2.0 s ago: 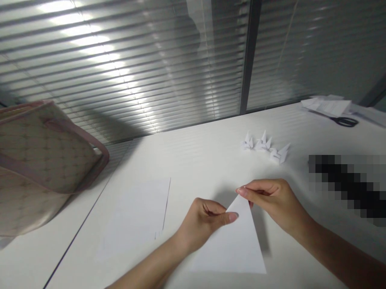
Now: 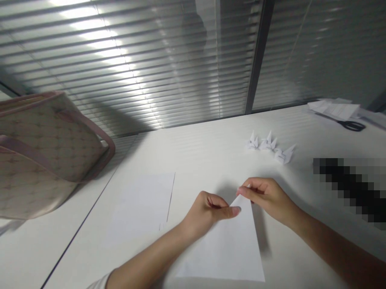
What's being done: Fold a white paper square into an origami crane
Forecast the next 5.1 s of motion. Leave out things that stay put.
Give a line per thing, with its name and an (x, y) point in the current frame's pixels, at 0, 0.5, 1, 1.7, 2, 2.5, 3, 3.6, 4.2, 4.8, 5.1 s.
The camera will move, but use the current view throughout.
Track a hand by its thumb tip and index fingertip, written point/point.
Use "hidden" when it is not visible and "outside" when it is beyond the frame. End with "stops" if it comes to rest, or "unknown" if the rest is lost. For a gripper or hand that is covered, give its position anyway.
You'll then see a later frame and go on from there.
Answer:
folded white paper square: (231, 246) (226, 251) (252, 206) (228, 206) (225, 208) (226, 207) (220, 211) (228, 236) (223, 209) (239, 224) (242, 223)
left hand: (242, 209)/(219, 222) (240, 204)/(216, 218) (236, 203)/(231, 219) (207, 192)/(203, 183) (236, 232)/(232, 197) (213, 225)/(214, 198) (216, 215)/(213, 188) (226, 263)/(232, 211) (231, 249)/(234, 217) (234, 238)/(233, 233) (237, 241)/(236, 229)
right hand: (238, 188)/(239, 196) (231, 195)/(239, 206) (256, 166)/(258, 175) (249, 188)/(256, 194) (232, 219)/(222, 193) (253, 214)/(245, 190) (254, 254)/(245, 225) (245, 237)/(234, 235) (235, 201)/(234, 208) (241, 206)/(243, 214) (238, 203)/(241, 207)

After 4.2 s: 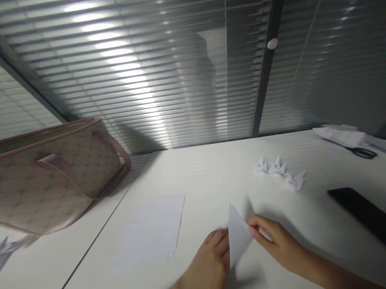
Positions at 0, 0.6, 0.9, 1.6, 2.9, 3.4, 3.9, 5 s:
folded white paper square: (237, 237) (255, 256) (259, 255) (263, 245) (264, 263) (265, 263) (266, 264) (260, 248)
left hand: (248, 288)/(250, 247) (250, 275)/(248, 267) (254, 279)/(252, 262) (245, 239)/(238, 234) (244, 232)/(245, 241) (244, 231)/(246, 239) (244, 232)/(245, 245) (238, 234)/(238, 240)
right hand: (250, 228)/(249, 236) (256, 235)/(259, 245) (253, 231)/(257, 236) (260, 228)/(264, 225) (258, 244)/(246, 235) (258, 244)/(246, 236) (258, 242)/(246, 236) (261, 232)/(258, 227)

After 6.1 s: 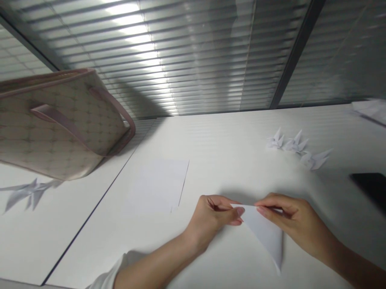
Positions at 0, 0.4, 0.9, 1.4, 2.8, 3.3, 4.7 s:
folded white paper square: (266, 230) (266, 230) (265, 231) (273, 245) (260, 227) (260, 226) (264, 240)
left hand: (249, 211)/(246, 211) (248, 209)/(246, 212) (248, 209)/(247, 210) (255, 219)/(250, 223) (251, 218)/(248, 245) (249, 220)/(249, 243) (250, 230)/(234, 256)
right hand: (257, 208)/(253, 211) (258, 208)/(255, 213) (260, 212)/(249, 210) (253, 219)/(243, 220) (260, 206)/(259, 209) (264, 208)/(263, 213) (266, 211)/(269, 221)

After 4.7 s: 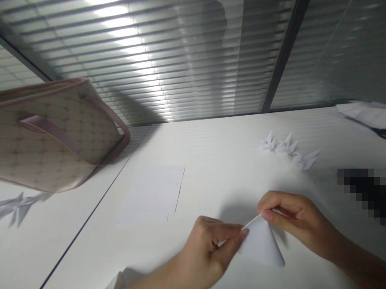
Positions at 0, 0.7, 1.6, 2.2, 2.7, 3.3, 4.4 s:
folded white paper square: (259, 243) (260, 244) (253, 234) (243, 219) (237, 210) (228, 197) (234, 228)
left hand: (246, 234)/(231, 262) (249, 227)/(245, 257) (246, 219)/(244, 242) (237, 208)/(234, 231) (228, 199)/(226, 216) (219, 188)/(213, 210) (236, 207)/(230, 224)
right hand: (261, 213)/(264, 224) (258, 207)/(261, 218) (251, 220)/(271, 232) (251, 221)/(264, 236) (250, 217)/(250, 227) (259, 191)/(247, 209) (258, 196)/(251, 211)

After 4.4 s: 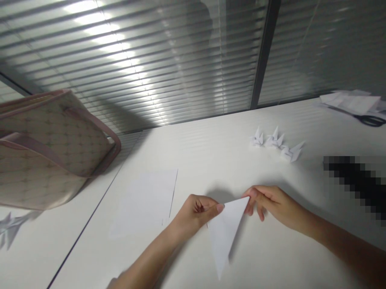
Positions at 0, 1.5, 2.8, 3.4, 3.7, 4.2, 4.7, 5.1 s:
folded white paper square: (226, 227) (244, 238) (253, 236) (236, 215) (239, 213) (243, 214) (246, 216) (246, 217)
left hand: (226, 206)/(223, 223) (236, 216)/(244, 215) (246, 216)/(240, 232) (229, 205)/(227, 204) (232, 221)/(240, 209) (236, 238)/(240, 208) (240, 242)/(244, 210) (239, 240)/(244, 210)
right hand: (247, 193)/(243, 208) (239, 208)/(234, 205) (241, 204)/(239, 208) (244, 207)/(237, 197) (248, 209)/(240, 197) (243, 201)/(245, 202) (247, 203)/(244, 204) (247, 203)/(243, 203)

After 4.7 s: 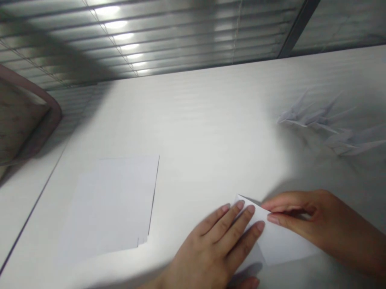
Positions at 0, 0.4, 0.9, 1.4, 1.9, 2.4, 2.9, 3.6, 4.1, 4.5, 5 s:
folded white paper square: (265, 238) (265, 238) (263, 230) (263, 231) (260, 232) (264, 231) (262, 231) (272, 238) (274, 242) (277, 242) (274, 245)
left hand: (258, 280)/(263, 230) (257, 277)/(262, 228) (244, 264)/(263, 227) (247, 261)/(269, 229) (247, 260)/(266, 226) (247, 256)/(267, 224) (246, 257)/(267, 226) (241, 249)/(263, 227) (240, 251)/(263, 226) (244, 263)/(261, 231) (243, 262)/(261, 230)
right hand: (267, 216)/(260, 214) (266, 215)/(258, 212) (279, 283)/(254, 252) (275, 277)/(255, 254) (309, 271)/(300, 243) (358, 285)/(368, 251) (283, 268)/(277, 236) outside/(242, 275) outside outside outside

